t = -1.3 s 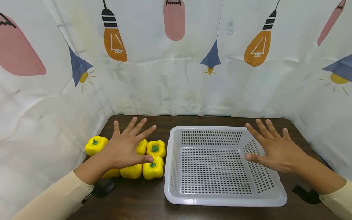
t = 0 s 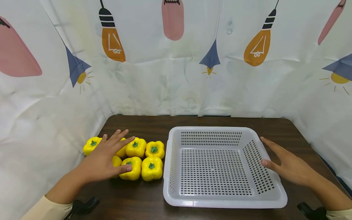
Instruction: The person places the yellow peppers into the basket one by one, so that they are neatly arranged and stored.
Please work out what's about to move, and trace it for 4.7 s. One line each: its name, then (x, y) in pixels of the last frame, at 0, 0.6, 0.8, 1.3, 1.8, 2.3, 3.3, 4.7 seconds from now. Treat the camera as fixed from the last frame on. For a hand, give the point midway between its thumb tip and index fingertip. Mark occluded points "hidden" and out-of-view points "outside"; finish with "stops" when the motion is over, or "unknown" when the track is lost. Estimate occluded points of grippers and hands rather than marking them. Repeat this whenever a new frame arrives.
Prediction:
yellow bell pepper: (114, 164) (114, 164) (114, 164) (114, 164) (114, 164) (114, 164) (111, 163) (123, 144)
left hand: (126, 153) (114, 157) (110, 158) (105, 159) (102, 164) (102, 168) (97, 165) (110, 144)
right hand: (259, 150) (258, 158) (258, 159) (262, 158) (263, 159) stops

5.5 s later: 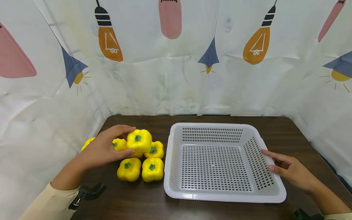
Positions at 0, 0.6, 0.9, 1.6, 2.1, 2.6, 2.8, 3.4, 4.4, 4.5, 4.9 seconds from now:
yellow bell pepper: (139, 142) (156, 137) (165, 137) (183, 137) (192, 137) (202, 136) (206, 136) (217, 137) (226, 141) (227, 141) (230, 143)
left hand: (128, 141) (145, 138) (156, 137) (174, 135) (184, 135) (194, 134) (198, 134) (210, 136) (221, 140) (222, 141) (225, 142)

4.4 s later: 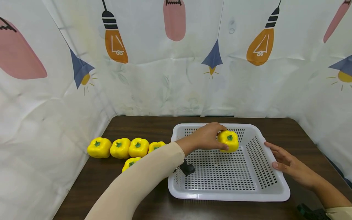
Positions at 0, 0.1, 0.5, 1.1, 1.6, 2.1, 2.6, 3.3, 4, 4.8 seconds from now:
yellow bell pepper: (228, 141) (229, 141) (232, 143) (236, 143) (239, 144) (240, 144) stops
left hand: (223, 140) (224, 141) (227, 141) (230, 142) (234, 144) (236, 144) (239, 145) (235, 140) (209, 136) (180, 135)

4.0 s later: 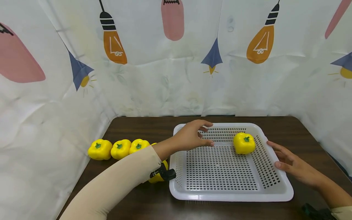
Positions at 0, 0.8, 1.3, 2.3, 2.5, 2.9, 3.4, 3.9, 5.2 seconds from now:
yellow bell pepper: (134, 170) (134, 170) (134, 170) (134, 170) (134, 170) (134, 170) (133, 171) (133, 171) (144, 143)
left hand: (210, 135) (180, 135) (164, 140) (130, 155) (125, 159) (124, 166) (124, 170) (124, 171) (133, 143)

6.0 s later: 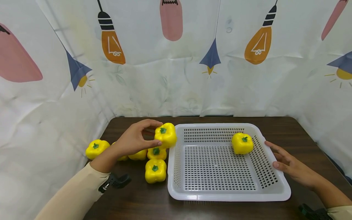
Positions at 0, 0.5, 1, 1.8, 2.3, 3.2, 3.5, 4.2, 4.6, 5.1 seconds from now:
yellow bell pepper: (166, 136) (179, 135) (188, 135) (202, 135) (212, 135) (220, 138) (222, 140) (224, 142) stops
left hand: (156, 135) (169, 134) (180, 134) (195, 134) (205, 133) (216, 137) (217, 139) (219, 141) stops

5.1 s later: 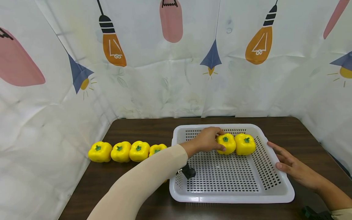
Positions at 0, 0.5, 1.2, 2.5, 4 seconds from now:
yellow bell pepper: (226, 144) (226, 146) (232, 156) (248, 160) (253, 160)
left hand: (221, 143) (221, 146) (227, 157) (243, 160) (248, 158)

